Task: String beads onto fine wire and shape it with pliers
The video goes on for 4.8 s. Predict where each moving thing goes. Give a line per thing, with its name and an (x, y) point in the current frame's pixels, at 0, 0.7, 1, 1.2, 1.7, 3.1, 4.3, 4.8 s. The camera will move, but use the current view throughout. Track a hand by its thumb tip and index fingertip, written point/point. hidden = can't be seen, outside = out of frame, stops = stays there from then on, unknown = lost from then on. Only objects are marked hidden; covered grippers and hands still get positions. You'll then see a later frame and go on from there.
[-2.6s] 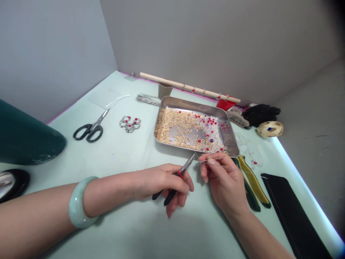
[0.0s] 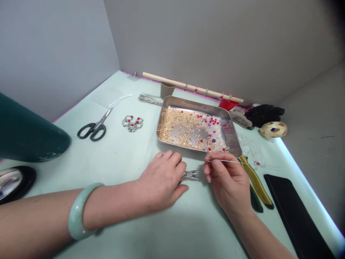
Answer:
black-handled needle-nose pliers: (183, 176) (169, 188) stops
fine silver wire with beads: (211, 160) (194, 171) (194, 169) (194, 171) (195, 170) (192, 167) (192, 169) (191, 171)
left hand: (186, 185)/(182, 175) (194, 162)/(195, 166) (196, 163)/(193, 172) (198, 170)/(193, 178) (197, 166)/(194, 179) (194, 170)/(191, 176) (194, 172)/(191, 183) (191, 175)/(192, 181)
right hand: (215, 160)/(213, 159) (197, 172)/(197, 169) (199, 167)/(197, 167) (199, 169)/(195, 171) (206, 167)/(201, 166) (199, 167)/(193, 166) (197, 171)/(194, 171) (198, 170)/(195, 171)

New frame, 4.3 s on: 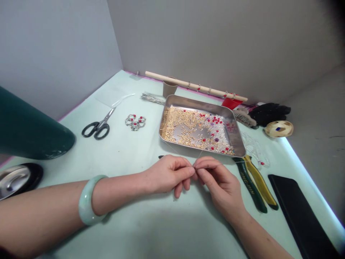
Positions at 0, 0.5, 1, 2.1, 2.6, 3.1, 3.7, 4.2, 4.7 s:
black-handled needle-nose pliers: (172, 185) (172, 185) hidden hidden hidden (190, 173) (186, 177) (197, 170) (191, 175)
fine silver wire with beads: (195, 168) (194, 169) (194, 171) (195, 171) (194, 171) (205, 163) (206, 161) (208, 161) (209, 160)
left hand: (196, 171)/(194, 181) (194, 174)/(195, 179) (192, 180)/(191, 187) (194, 177)/(193, 183) (195, 176)/(193, 183) (179, 180)/(185, 176) (182, 179)/(188, 174) (196, 159)/(204, 155) (204, 181)/(224, 180)
right hand: (200, 170)/(197, 170) (201, 169)/(198, 170) (198, 170)/(195, 170) (197, 168)/(194, 174) (196, 169)/(194, 173) (208, 161)/(205, 164) (209, 160)/(205, 161) (211, 159)/(209, 161) (211, 159)/(209, 160)

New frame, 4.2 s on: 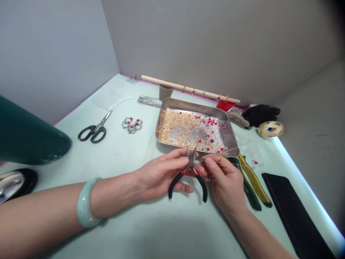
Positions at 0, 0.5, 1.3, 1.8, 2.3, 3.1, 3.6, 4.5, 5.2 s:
black-handled needle-nose pliers: (190, 170) (184, 174) (183, 194) (179, 187) (189, 192) (178, 173) (179, 172) (180, 171) (178, 169)
left hand: (190, 160)/(198, 156) (198, 181)/(217, 179) (186, 198)/(184, 187) (174, 191)/(180, 183) (185, 204)/(195, 183) (188, 176)/(201, 185) unknown

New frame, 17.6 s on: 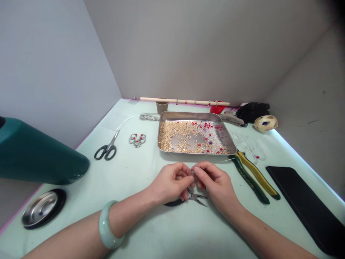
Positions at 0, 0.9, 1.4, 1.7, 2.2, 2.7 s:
black-handled needle-nose pliers: (188, 196) (188, 196) (188, 196) (186, 195) (182, 180) (185, 170)
fine silver wire with beads: (193, 170) (195, 173) (198, 169) (199, 167) (203, 164) (206, 162)
left hand: (196, 178)/(192, 178) (193, 172)/(191, 182) (193, 182)/(191, 183) (182, 202)/(187, 189) (180, 190)/(181, 179) (188, 180)/(193, 179)
right hand: (194, 168)/(195, 173) (195, 167)/(198, 177) (198, 163)/(198, 171) (200, 162)/(199, 169) (204, 160)/(203, 166) (208, 159)/(205, 164)

